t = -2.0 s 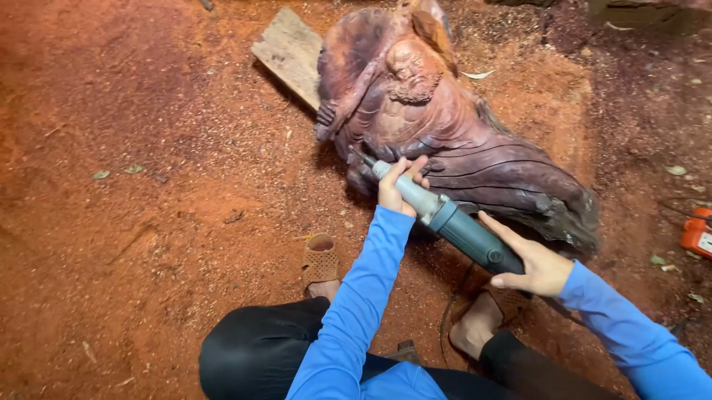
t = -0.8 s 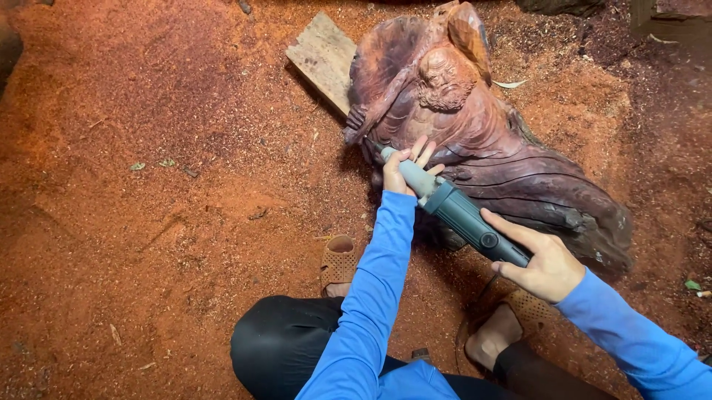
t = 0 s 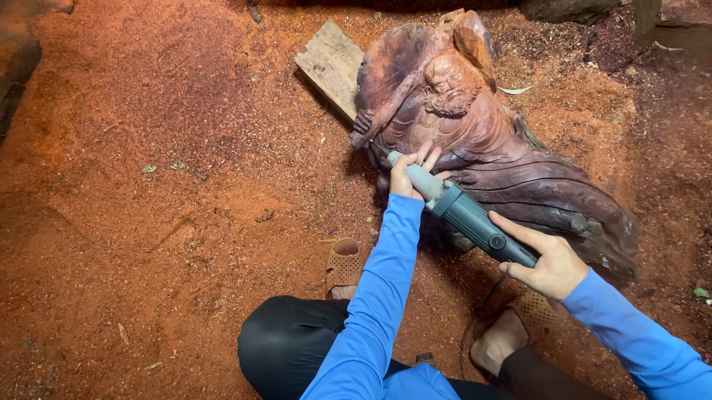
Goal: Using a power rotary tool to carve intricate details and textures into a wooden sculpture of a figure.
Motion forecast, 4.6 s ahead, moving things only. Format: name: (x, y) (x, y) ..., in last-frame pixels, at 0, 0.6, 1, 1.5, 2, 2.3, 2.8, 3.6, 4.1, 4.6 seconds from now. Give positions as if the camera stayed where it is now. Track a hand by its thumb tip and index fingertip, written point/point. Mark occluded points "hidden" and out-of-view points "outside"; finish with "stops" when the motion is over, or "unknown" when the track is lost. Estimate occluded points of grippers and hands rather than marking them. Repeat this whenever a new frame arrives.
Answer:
left hand: (415, 157)/(417, 147) (413, 158)/(417, 159) (414, 156)/(419, 146) (414, 157)/(427, 142) (413, 154)/(420, 143) (412, 156)/(410, 167) (407, 161)/(408, 168) stops
right hand: (504, 268)/(493, 215) (506, 264)/(494, 215) (508, 262)/(496, 213) (507, 260)/(495, 212) (503, 260)/(495, 213) (504, 257)/(494, 211) (501, 255)/(486, 210) (500, 258)/(485, 212) (506, 256)/(487, 210) (491, 259)/(475, 212)

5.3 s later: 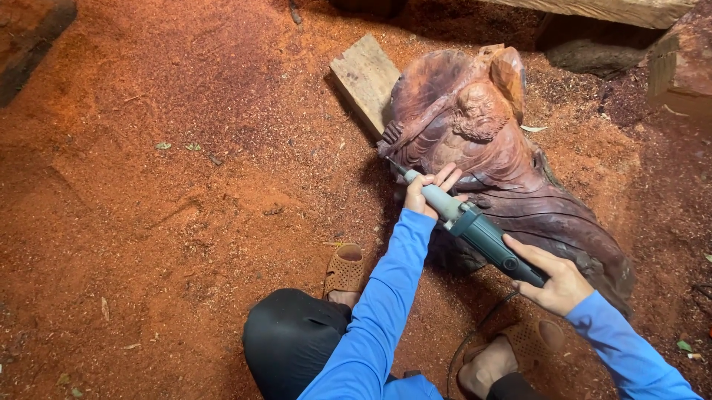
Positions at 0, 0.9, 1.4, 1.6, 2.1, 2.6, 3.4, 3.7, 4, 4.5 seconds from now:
green and grey rotary tool: (469, 224) (437, 238) (443, 243) (449, 243) (451, 243) (454, 241) (452, 235) (454, 237) (444, 233) (454, 237)
left hand: (432, 179)/(431, 181) (413, 187)/(412, 194) (417, 189)/(416, 195) (423, 187)/(423, 192) (424, 187)/(419, 191) (424, 187)/(420, 191) (421, 179)/(418, 184) (424, 183)/(421, 188) (417, 181)/(416, 185) (424, 184)/(424, 185)
right hand: (518, 285)/(506, 237) (454, 314)/(458, 259) (468, 317)/(467, 265) (477, 315)/(476, 263) (486, 313)/(482, 265) (488, 311)/(486, 263) (486, 304)/(482, 256) (491, 305)/(486, 253) (477, 304)/(471, 249) (489, 306)/(485, 256)

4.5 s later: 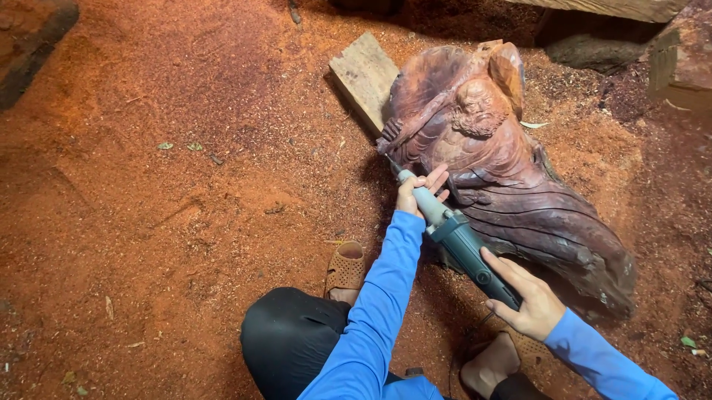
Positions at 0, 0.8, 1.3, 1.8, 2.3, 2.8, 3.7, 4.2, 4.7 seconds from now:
green and grey rotary tool: (454, 233) (451, 233) (450, 236) (445, 234) (451, 234) (455, 233) (543, 248) (477, 244) (464, 223)
left hand: (423, 181)/(423, 182) (421, 182)/(420, 187) (423, 183)/(420, 188) (418, 182)/(415, 186) (422, 182)/(420, 186) (425, 181)/(428, 181) (494, 169)/(492, 176) (448, 179)/(452, 190) (432, 175)/(436, 182)
right hand: (488, 301)/(484, 251) (486, 303)/(480, 251) (484, 310)/(478, 257) (476, 306)/(469, 253) (484, 306)/(480, 254) (488, 301)/(484, 251) (610, 354)/(611, 273) (509, 324)/(511, 270) (507, 296)/(495, 245)

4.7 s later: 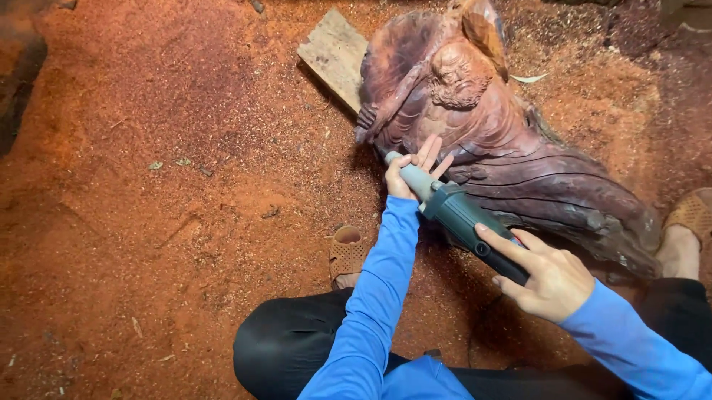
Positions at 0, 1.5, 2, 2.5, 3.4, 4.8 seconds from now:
left hand: (411, 159)/(416, 166) (414, 158)/(414, 166) (417, 157)/(434, 138) (417, 157)/(434, 140) (415, 160)/(415, 166) (415, 159)/(417, 162)
right hand: (499, 282)/(481, 228) (504, 279)/(489, 225) (507, 279)/(497, 227) (506, 282)/(497, 230) stops

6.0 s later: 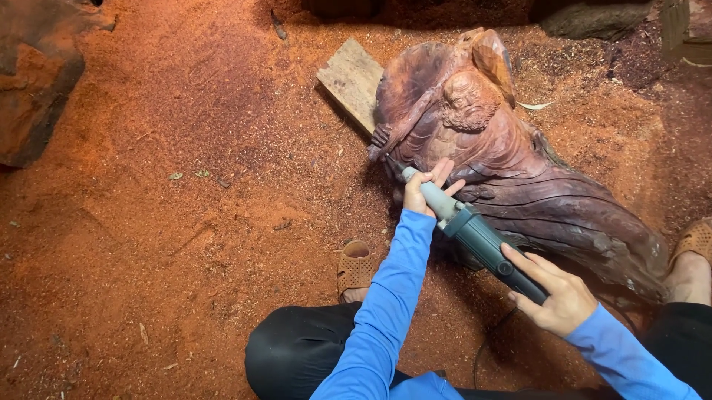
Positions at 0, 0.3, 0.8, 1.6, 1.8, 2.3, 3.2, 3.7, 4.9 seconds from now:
green and grey rotary tool: (466, 228) (465, 228) (468, 227) (467, 228) (469, 226) (458, 227) (468, 227) (468, 227) (454, 201)
left hand: (428, 176)/(444, 160) (428, 176)/(446, 159) (432, 174)/(444, 160) (430, 175)/(446, 160) (433, 173)/(446, 159) (424, 179)/(423, 184) (434, 173)/(446, 160) (432, 172)/(446, 159) (416, 153)/(414, 154)
right hand: (513, 297)/(506, 248) (513, 298)/(504, 248) (513, 297)/(507, 248) (516, 298)/(509, 250) (513, 296)/(508, 248) (504, 301)/(493, 249) (511, 298)/(507, 249) (512, 297)/(507, 249) (501, 274)/(487, 216)

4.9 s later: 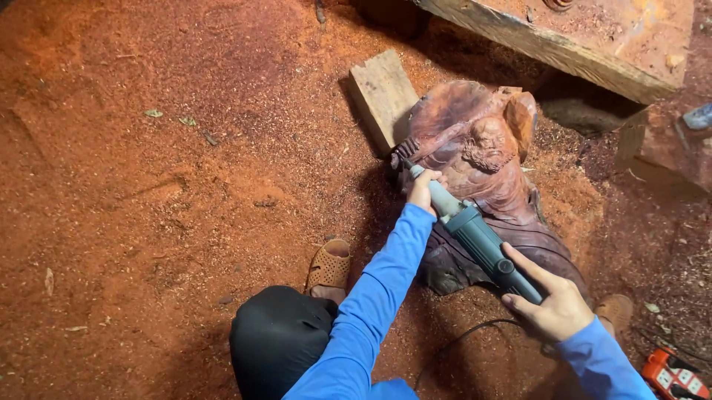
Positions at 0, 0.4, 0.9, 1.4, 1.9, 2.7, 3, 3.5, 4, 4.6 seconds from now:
green and grey rotary tool: (469, 226) (475, 220) (475, 206) (477, 204) (482, 210) (482, 185) (484, 192) (475, 169) (482, 191) (491, 204)
left hand: (439, 173)/(435, 174) (442, 171)/(442, 173) (442, 164)/(443, 168) (440, 161)/(442, 167) (444, 165)/(445, 170) (441, 152)/(444, 154) (443, 155)/(445, 158) (436, 144)/(437, 147) (440, 157)/(443, 158) (447, 162)/(447, 167)
right hand: (506, 299)/(506, 246) (520, 293)/(514, 235) (530, 275)/(511, 214) (531, 269)/(513, 208) (534, 280)/(520, 216) (550, 245)/(521, 181) (552, 256)/(526, 192) (549, 217)/(511, 153) (547, 254)/(522, 187) (554, 274)/(536, 208)

